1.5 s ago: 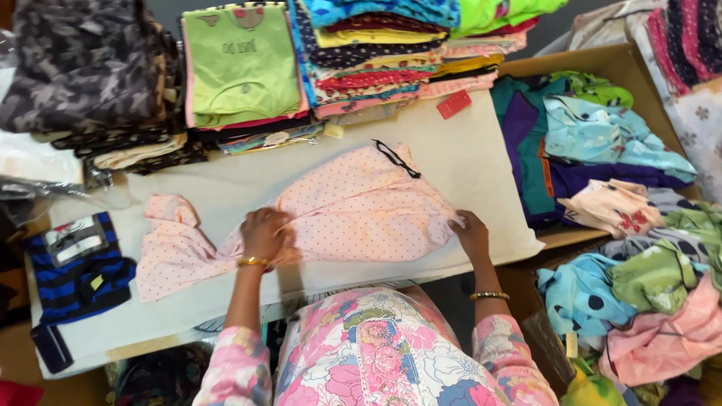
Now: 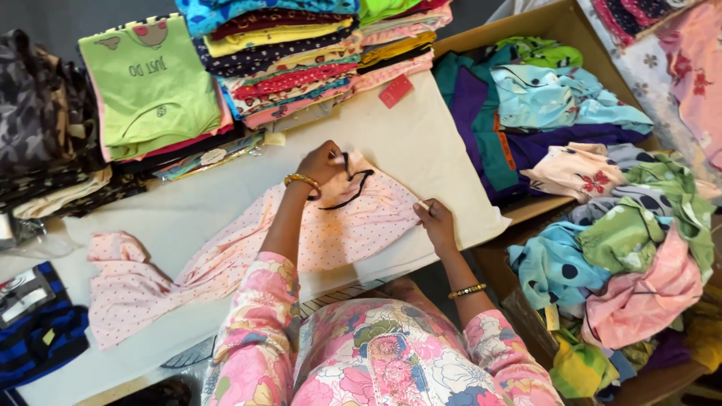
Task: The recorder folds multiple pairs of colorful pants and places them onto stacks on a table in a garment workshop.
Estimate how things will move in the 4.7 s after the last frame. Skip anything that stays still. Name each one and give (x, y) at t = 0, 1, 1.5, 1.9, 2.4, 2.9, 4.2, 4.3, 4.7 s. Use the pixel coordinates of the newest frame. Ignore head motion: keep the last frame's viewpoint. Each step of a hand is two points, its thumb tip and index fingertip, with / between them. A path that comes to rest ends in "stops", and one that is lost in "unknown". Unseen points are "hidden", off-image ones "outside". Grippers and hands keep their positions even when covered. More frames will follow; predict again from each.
pink polka-dot pants: (257, 233) (247, 234) (287, 237) (285, 236) (295, 224) (262, 228) (362, 204) stops
left hand: (344, 163)/(336, 154) (339, 207)/(368, 188) (322, 164)/(319, 150) (334, 173)/(311, 162) (323, 128)/(334, 113) (364, 162)/(368, 125) (227, 289)/(229, 283) (210, 293)/(214, 287) (201, 234)/(205, 220)
right hand: (414, 206)/(417, 208) (420, 222)/(419, 215) (414, 223)/(415, 213) (414, 208)/(428, 214) (401, 216)/(406, 194) (400, 223)/(391, 204) (544, 113)/(546, 107) (539, 120)/(542, 115) (529, 132)/(531, 139)

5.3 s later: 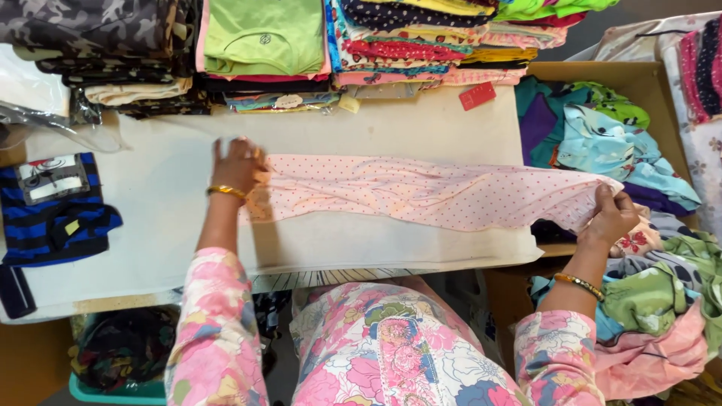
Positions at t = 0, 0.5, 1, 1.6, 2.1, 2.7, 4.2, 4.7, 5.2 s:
pink polka-dot pants: (429, 194) (426, 192) (348, 132) (334, 174) (332, 173) (326, 179) (345, 196) (406, 188) (453, 178)
left hand: (261, 182)/(260, 166) (238, 173)/(251, 170) (88, 147)/(99, 147) (286, 209)/(285, 195) (294, 203)/(293, 211) (271, 175)/(270, 174) (311, 250)/(313, 243) (303, 240)/(305, 233) (246, 208)/(243, 203)
right hand: (604, 184)/(605, 193) (621, 195)/(623, 203) (590, 155)/(602, 152) (504, 195)/(509, 185) (482, 214)/(488, 200) (480, 208)/(485, 194) (506, 182)/(510, 166) (611, 174)/(610, 169) (658, 137)/(650, 132)

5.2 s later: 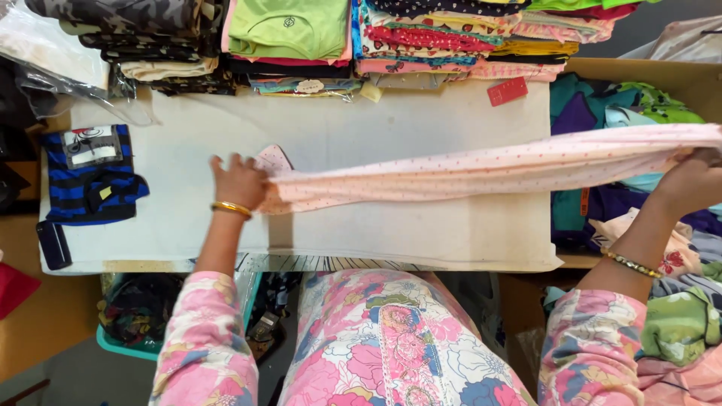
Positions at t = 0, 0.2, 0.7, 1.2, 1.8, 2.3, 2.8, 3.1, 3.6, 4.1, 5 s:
pink polka-dot pants: (474, 173) (470, 149) (477, 166) (473, 160) (464, 165) (414, 176) (382, 134) (365, 113) (363, 154) (370, 166) (366, 180)
left hand: (264, 184)/(262, 179) (229, 186)/(227, 183) (306, 176)/(305, 173) (297, 123)/(306, 111) (289, 196)/(296, 188) (165, 162)/(162, 158) (113, 118)/(122, 110) (104, 136)/(92, 123) (210, 184)/(199, 187) (198, 179)/(188, 179) (312, 168)/(310, 159)

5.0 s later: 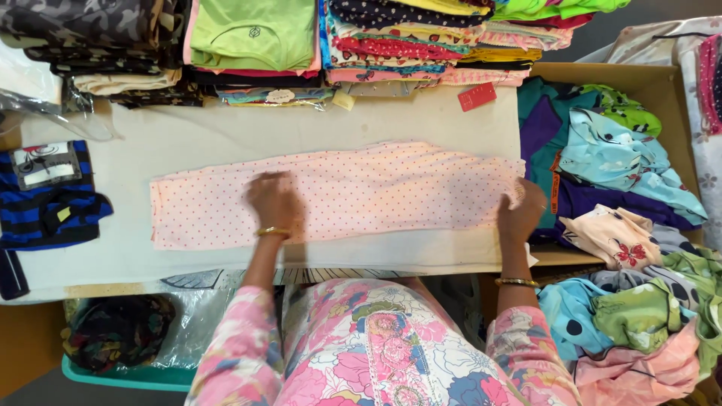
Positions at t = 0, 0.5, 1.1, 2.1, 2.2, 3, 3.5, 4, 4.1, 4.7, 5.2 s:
pink polka-dot pants: (344, 194) (342, 191) (342, 183) (355, 174) (358, 171) (356, 188) (332, 196) (329, 190) (328, 190) (308, 204) (296, 198)
left hand: (288, 186)/(286, 176) (406, 153)/(406, 142) (419, 147)/(420, 123) (417, 136)/(425, 127) (426, 135)/(432, 123) (361, 217)/(363, 210) (359, 232)/(371, 224) (344, 227)/(353, 224) (320, 222)/(327, 218) (175, 217)/(173, 212) (168, 197)/(175, 190)
right hand: (504, 196)/(521, 180) (473, 192)/(488, 176) (478, 186)/(489, 172) (482, 182)/(495, 168) (482, 183)/(495, 169) (467, 197)/(476, 182) (416, 236)/(414, 224) (434, 226)/(428, 222) (430, 225)/(426, 221) (351, 215)/(347, 210) (312, 164)/(309, 159)

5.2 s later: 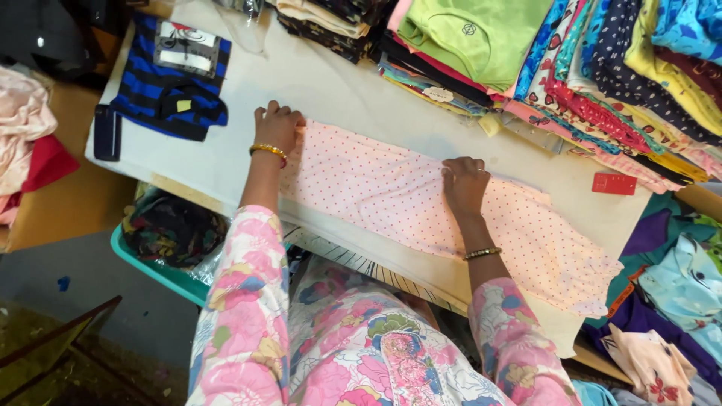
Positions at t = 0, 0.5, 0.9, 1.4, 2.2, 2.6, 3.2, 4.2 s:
pink polka-dot pants: (429, 203) (424, 190) (434, 196) (434, 196) (443, 212) (498, 216) (516, 237) (541, 248)
left hand: (291, 128)/(300, 124) (293, 129)/(281, 120) (352, 152)/(355, 136) (272, 161)/(248, 140) (303, 164)/(294, 149) (460, 265)/(471, 234) (453, 263)/(451, 236) (428, 265)/(430, 259)
right hand: (445, 171)/(445, 165) (450, 163)/(449, 161) (399, 183)/(406, 160) (441, 205)/(457, 181) (443, 211)/(456, 189) (487, 220)/(475, 214) (507, 218)/(506, 211) (511, 248)/(527, 236)

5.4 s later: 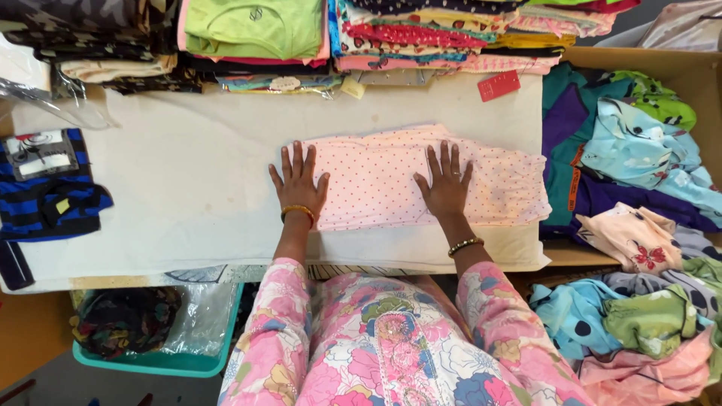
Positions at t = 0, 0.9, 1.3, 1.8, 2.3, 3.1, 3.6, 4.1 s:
pink polka-dot pants: (412, 178) (417, 185) (417, 185) (444, 187) (515, 190) (539, 190) (409, 180) (377, 182)
left hand: (326, 176)/(311, 147) (348, 209)/(342, 182) (319, 206)/(306, 182) (349, 200)/(337, 174) (511, 237)/(523, 207) (461, 224)/(466, 208) (330, 165)/(364, 164) (337, 189)/(321, 159)
right hand: (416, 176)/(429, 147) (416, 215)/(426, 209) (436, 204)/(441, 207) (431, 209)/(434, 195) (558, 203)/(535, 193) (552, 191)/(558, 185) (362, 248)/(365, 217) (418, 207)/(440, 179)

